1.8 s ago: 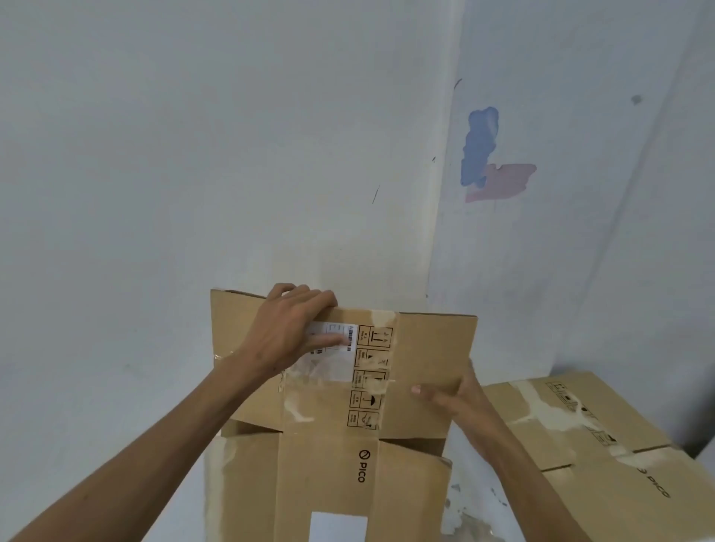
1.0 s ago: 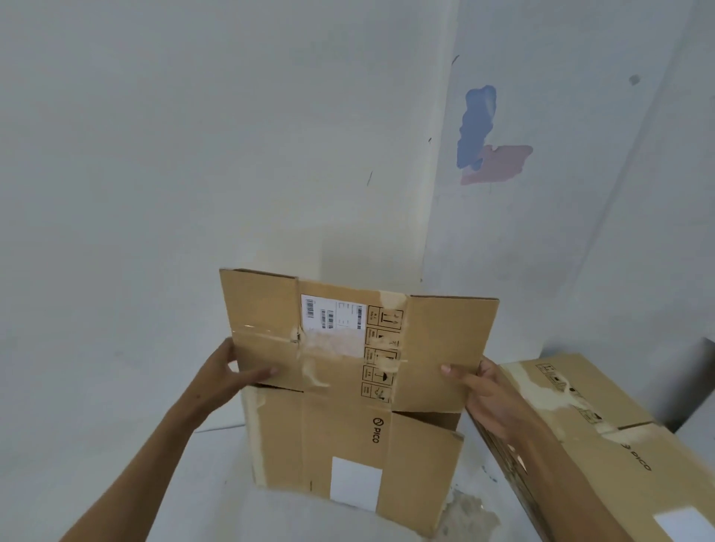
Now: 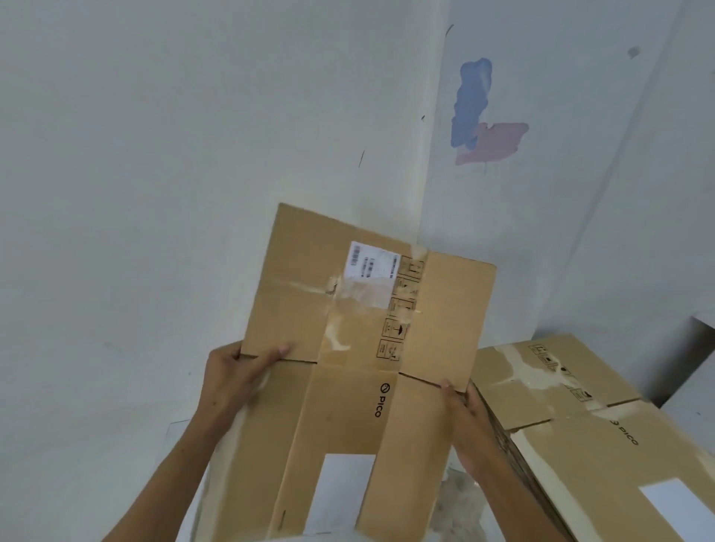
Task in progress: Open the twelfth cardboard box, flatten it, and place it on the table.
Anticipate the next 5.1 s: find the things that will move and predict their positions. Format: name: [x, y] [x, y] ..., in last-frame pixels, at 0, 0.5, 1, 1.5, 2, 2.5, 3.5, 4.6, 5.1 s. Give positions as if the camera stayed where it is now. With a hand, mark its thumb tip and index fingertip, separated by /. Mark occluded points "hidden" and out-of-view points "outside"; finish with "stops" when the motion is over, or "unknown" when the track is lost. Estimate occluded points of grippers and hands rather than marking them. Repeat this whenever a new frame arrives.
flattened PICO cardboard box: [352, 378] [399, 360] [513, 380] [611, 437] [595, 434] [598, 439] [603, 447] [604, 441] [608, 441]
left hand: [291, 348]/[276, 362] [354, 286]/[325, 312] [437, 327]/[428, 336] [534, 425]/[528, 417] [532, 431]/[513, 431] [531, 427]/[506, 427] [615, 484]/[587, 447] [655, 535]/[616, 488] [640, 515]/[592, 475]
right hand: [442, 381]/[443, 368] [478, 386]/[462, 386] [596, 341]/[588, 358] [662, 376]/[667, 393] [641, 392]/[649, 406] [635, 399]/[651, 402] [645, 495]/[627, 459] [693, 508]/[684, 471] [695, 516]/[679, 468]

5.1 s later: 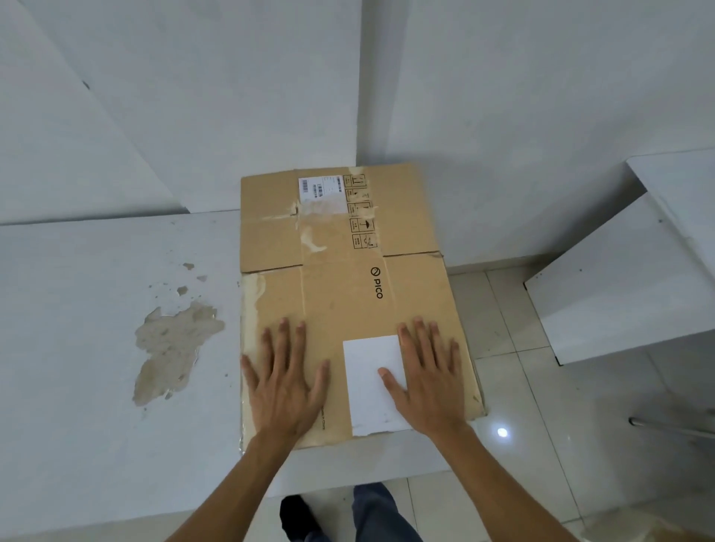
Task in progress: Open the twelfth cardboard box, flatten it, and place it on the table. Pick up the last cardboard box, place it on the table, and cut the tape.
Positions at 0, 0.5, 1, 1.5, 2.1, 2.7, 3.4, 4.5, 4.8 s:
flattened PICO cardboard box: [346, 293] [348, 294] [346, 291] [345, 282] [343, 268] [342, 264] [340, 288] stops
left hand: [322, 363]/[294, 324] [321, 348]/[301, 310] [335, 269]/[319, 237] [329, 235]/[320, 213] [332, 212]/[318, 203] [332, 206]/[307, 177] [245, 255]/[231, 231] outside outside
right hand: [386, 368]/[410, 326] [389, 350]/[399, 310] [350, 267]/[355, 237] [344, 229]/[349, 203] [342, 201]/[350, 178] [360, 188]/[378, 170] [284, 246]/[302, 233] outside outside

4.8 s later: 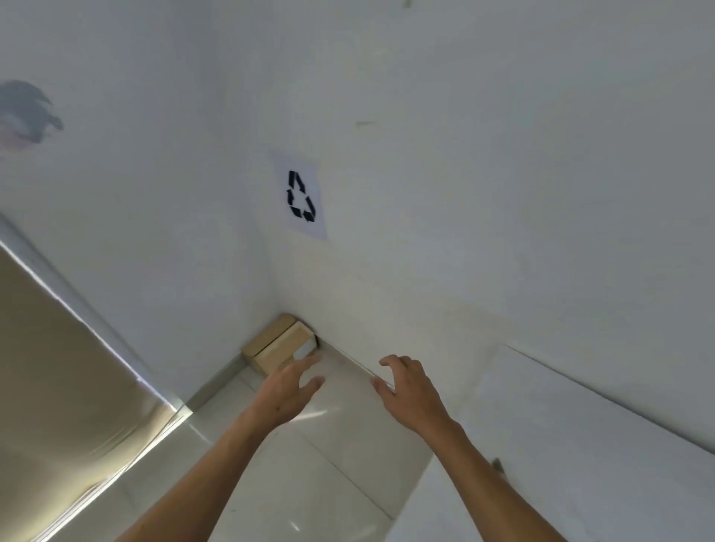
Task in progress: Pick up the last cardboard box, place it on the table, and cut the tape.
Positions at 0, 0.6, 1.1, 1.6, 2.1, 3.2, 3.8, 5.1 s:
small taped cardboard box: [280, 343] [280, 343] [280, 343] [279, 347] [275, 337] [256, 288] [404, 395] outside
left hand: [321, 376]/[318, 355] [223, 315]/[227, 308] [254, 325]/[256, 323] [270, 344]/[257, 336] [273, 332]/[260, 328] [240, 267]/[251, 258] [387, 344]/[392, 330] [616, 485]/[614, 501]
right hand: [376, 376]/[382, 361] [265, 316]/[278, 312] [273, 330]/[285, 333] [283, 349]/[295, 357] [284, 340]/[293, 341] [273, 299]/[309, 311] [433, 403]/[483, 441] [661, 529]/[691, 487]

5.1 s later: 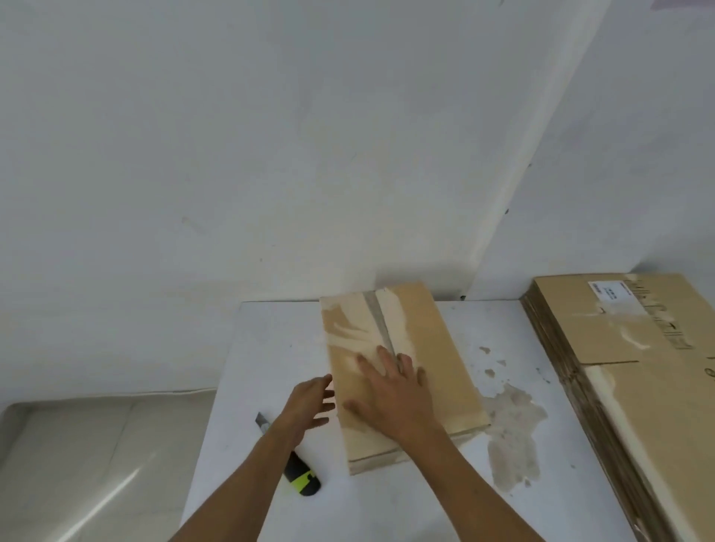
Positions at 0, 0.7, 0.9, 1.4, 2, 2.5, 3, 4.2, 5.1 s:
small taped cardboard box: [400, 369] [394, 373] [397, 378] [397, 378] [413, 390] [419, 392] [416, 386] stops
black and green utility knife: [294, 466] [290, 429] [304, 378] [397, 382] [432, 378] [436, 376] [416, 342] stops
left hand: [331, 377]/[337, 388] [293, 406]/[270, 404] [306, 362]/[297, 366] [391, 335]/[387, 344] [368, 364]/[346, 365] [374, 352]/[348, 332] [367, 343]/[357, 325] stops
right hand: [345, 398]/[360, 350] [354, 395]/[362, 351] [360, 383]/[377, 357] [370, 349]/[371, 356] [413, 353]/[416, 355] [412, 337]/[420, 357] [382, 321]/[391, 332] [376, 318]/[385, 330] [379, 324]/[394, 341]

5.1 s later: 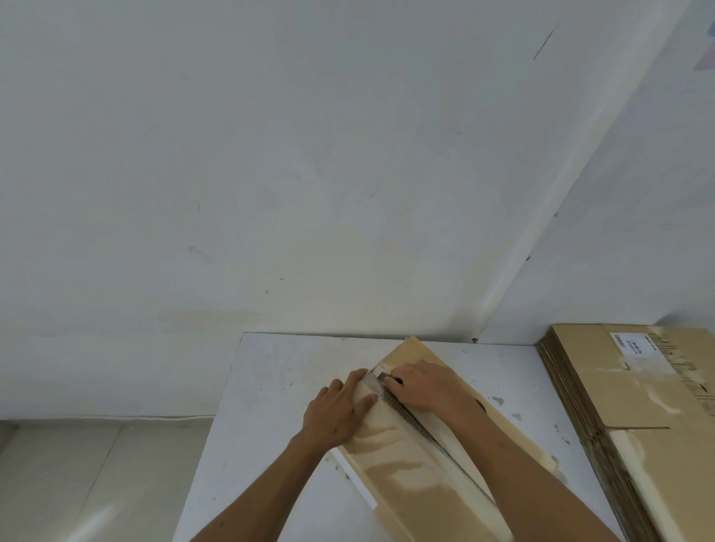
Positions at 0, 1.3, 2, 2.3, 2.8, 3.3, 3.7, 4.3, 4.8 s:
small taped cardboard box: [430, 447] [429, 455] [446, 468] [448, 471] [450, 474] [447, 471] [443, 469] [442, 446] [441, 442]
black and green utility knife: [427, 391] [488, 446] [524, 470] [509, 461] [496, 448] [529, 476] [551, 496] [565, 510] [567, 520]
left hand: [374, 392]/[365, 370] [371, 393]/[359, 364] [427, 439]/[406, 395] [439, 470]/[412, 416] [452, 486]/[403, 416] [449, 482]/[403, 412] [495, 530]/[450, 443] outside/[456, 437] [480, 541]/[472, 460]
right hand: [388, 372]/[404, 391] [430, 426]/[461, 449] [463, 454]/[493, 476] [454, 442]/[469, 452] [442, 427]/[460, 444] [469, 466]/[499, 483] [485, 482]/[511, 501] [502, 494]/[530, 516] [515, 503]/[545, 524]

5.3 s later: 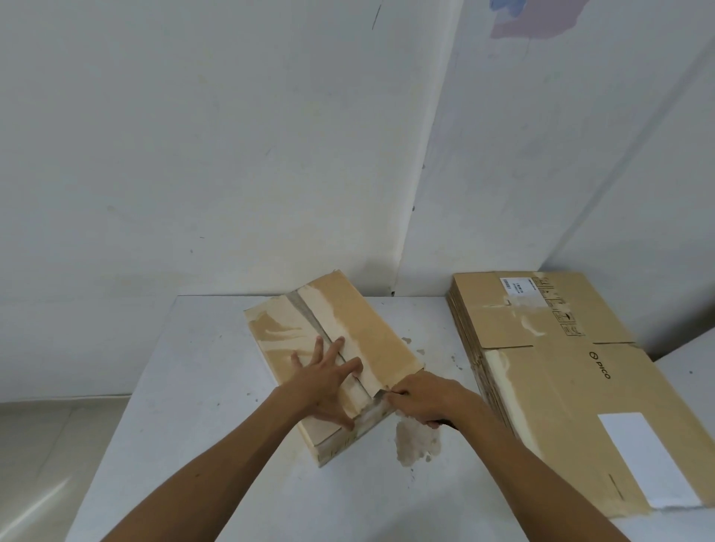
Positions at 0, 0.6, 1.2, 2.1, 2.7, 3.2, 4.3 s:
black and green utility knife: [425, 405] [421, 410] [427, 412] [423, 423] [424, 424] [424, 424] [428, 429]
left hand: [352, 430]/[356, 376] [354, 425]/[355, 378] [354, 424]/[355, 377] [356, 423]/[355, 377] [360, 421]/[358, 376] stops
right hand: [392, 394]/[411, 411] [383, 391]/[393, 414] [383, 413]/[391, 420] [375, 412]/[384, 408] [374, 411]/[384, 403] [374, 409]/[386, 404] [380, 415]/[400, 422]

